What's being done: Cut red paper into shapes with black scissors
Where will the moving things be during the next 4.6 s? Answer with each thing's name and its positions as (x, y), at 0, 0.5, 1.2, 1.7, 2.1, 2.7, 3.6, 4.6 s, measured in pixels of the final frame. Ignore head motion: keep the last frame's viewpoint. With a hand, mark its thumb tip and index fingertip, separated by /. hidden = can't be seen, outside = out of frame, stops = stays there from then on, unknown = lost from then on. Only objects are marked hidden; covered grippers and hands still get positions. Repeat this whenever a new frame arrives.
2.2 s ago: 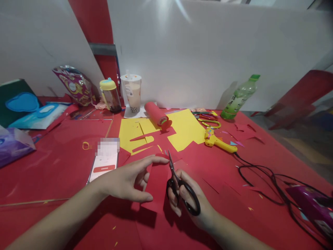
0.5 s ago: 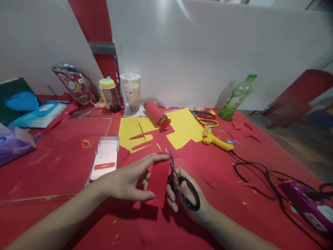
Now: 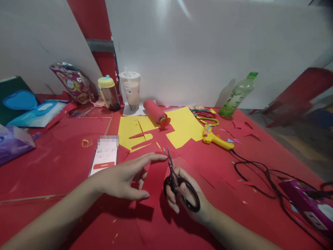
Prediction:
black scissors: (176, 183) (174, 183) (163, 172) (171, 163) stops
small rounded red paper piece: (155, 179) (151, 178) (141, 163) (150, 164) (162, 173) (171, 171) (175, 166) (167, 181)
left hand: (146, 194)/(164, 160) (142, 193)/(162, 160) (144, 148)/(149, 147) (151, 162)/(140, 160) (164, 175)/(149, 167) (146, 179)/(141, 174) (149, 189)/(142, 182) (137, 183)/(147, 180)
right hand: (182, 183)/(176, 185) (179, 184)/(175, 186) (169, 178)/(167, 174) (176, 167)/(174, 166) (165, 179)/(163, 181) (176, 165)/(170, 168) (180, 162)/(175, 164) (176, 181)/(162, 180)

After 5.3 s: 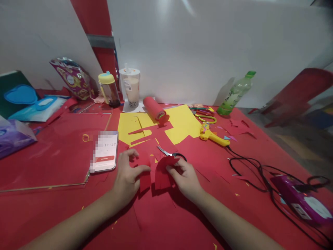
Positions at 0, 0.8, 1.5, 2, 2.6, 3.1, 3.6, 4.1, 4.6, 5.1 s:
small rounded red paper piece: (164, 172) (163, 171) (176, 154) (178, 146) (163, 133) (156, 140) (171, 143) (162, 164) stops
small rounded red paper piece: (145, 174) (153, 178) (153, 162) (149, 160) hidden hidden hidden hidden hidden hidden
large red paper sheet with cutouts: (158, 133) (158, 133) (158, 133) (158, 133) (158, 133) (151, 133) (161, 120) (156, 140) (156, 142) (154, 143)
left hand: (139, 166)/(150, 170) (148, 171)/(152, 177) (146, 165)/(150, 160) (139, 167)/(146, 156) (148, 157)/(145, 150) (152, 153)/(150, 144) (154, 150)/(159, 144) (152, 144)/(164, 152) (149, 147)/(155, 154) (149, 149)/(156, 155)
right hand: (168, 166)/(163, 166) (163, 168)/(163, 166) (177, 153)/(180, 156) (179, 146)/(181, 144) (162, 128)/(161, 129) (157, 133)/(158, 137) (173, 133)/(174, 138) (165, 153)/(165, 159) (162, 159)/(166, 163) (165, 159)/(168, 164)

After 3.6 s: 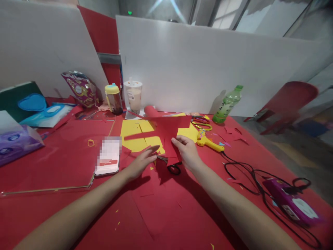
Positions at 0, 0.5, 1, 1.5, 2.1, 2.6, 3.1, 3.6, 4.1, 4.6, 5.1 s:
small rounded red paper piece: (171, 148) (163, 167) (162, 168) (161, 169) (160, 167) (161, 168) (161, 170) (161, 170) (161, 174) stops
large red paper sheet with cutouts: (164, 128) (159, 143) (159, 145) (158, 146) (156, 144) (157, 145) (154, 148) (156, 145) (158, 149) (160, 152) (160, 152)
left hand: (156, 154)/(160, 149) (154, 149)/(165, 156) (151, 151)/(156, 158) (150, 153)/(157, 159) (152, 152)/(155, 161) (153, 152)/(156, 161) (159, 165)/(158, 172) (157, 160)/(154, 168) (160, 164)/(153, 171) (162, 167)/(154, 173) (161, 167)/(153, 173)
right hand: (172, 139)/(173, 143) (166, 158)/(165, 163) (163, 163)/(166, 167) (165, 163)/(168, 167) (165, 164)/(162, 158) (164, 165)/(162, 150) (162, 165)/(159, 151) (167, 160)/(166, 154) (168, 159)/(165, 158) (168, 158)/(166, 162) (167, 159)/(167, 162)

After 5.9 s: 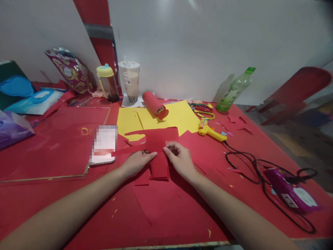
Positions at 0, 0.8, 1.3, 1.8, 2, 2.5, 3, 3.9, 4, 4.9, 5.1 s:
black scissors: hidden hidden hidden (169, 153) (169, 153) (174, 149) (169, 155) (169, 162) stops
small rounded red paper piece: (160, 163) (167, 156) (165, 164) (152, 149) (152, 143) (147, 137) (144, 133) (145, 132) (146, 132) (148, 131) (149, 131)
large red paper sheet with cutouts: (157, 136) (167, 131) (160, 134) (151, 122) (151, 116) (146, 110) (141, 109) (140, 105) (140, 104) (138, 103) (137, 102)
left hand: (158, 153)/(149, 160) (159, 154)/(157, 144) (162, 159)/(165, 151) (155, 146)/(156, 138) (153, 140)/(155, 132) (151, 138)/(151, 126) (149, 135)/(146, 121) (146, 137)/(145, 117) (147, 138)/(145, 118) stops
right hand: (165, 148)/(165, 151) (172, 142)/(172, 146) (167, 146)/(167, 150) (174, 155)/(170, 154) (179, 157)/(171, 154) (181, 156)/(185, 155) (164, 164)/(172, 161) (173, 163)/(166, 169) (173, 163)/(165, 168) (173, 167)/(166, 169) (175, 170)/(167, 170)

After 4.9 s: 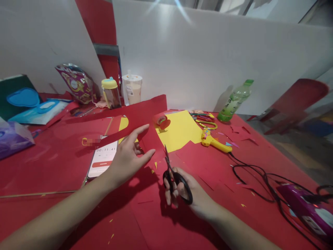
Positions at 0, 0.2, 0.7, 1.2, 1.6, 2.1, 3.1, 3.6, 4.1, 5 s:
small rounded red paper piece: (150, 142) (151, 142) (150, 141) (152, 146) (153, 147) (153, 147) (153, 146) (152, 145) (152, 146) (154, 151)
large red paper sheet with cutouts: (140, 114) (140, 113) (140, 112) (146, 115) (147, 116) (147, 115) (146, 115) (145, 115) (146, 118) (149, 122)
left hand: (151, 149)/(148, 126) (152, 149)/(148, 126) (152, 150)/(149, 126) (152, 155)/(152, 130) (152, 155)/(154, 131) (154, 155)/(154, 130) (153, 155)/(153, 130) (153, 155)/(152, 130) (153, 154)/(150, 132) (155, 157)/(153, 135)
right hand: (179, 185)/(170, 185) (180, 188)/(171, 186) (178, 187)/(175, 186) (185, 187)/(170, 189) (188, 185)/(169, 191) (189, 184)/(167, 192) (186, 188)/(171, 194) (185, 188)/(171, 192) (182, 188)/(171, 193) (182, 183)/(169, 191)

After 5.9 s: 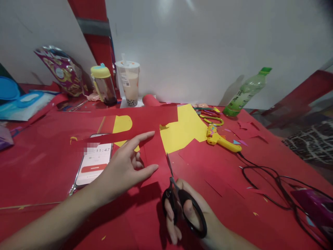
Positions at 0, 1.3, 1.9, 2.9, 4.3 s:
small rounded red paper piece: (154, 154) (155, 155) (155, 156) (159, 160) (158, 158)
left hand: (155, 164)/(152, 134) (156, 166)/(151, 137) (157, 166)/(151, 137) (160, 171)/(154, 140) (158, 170)/(152, 139)

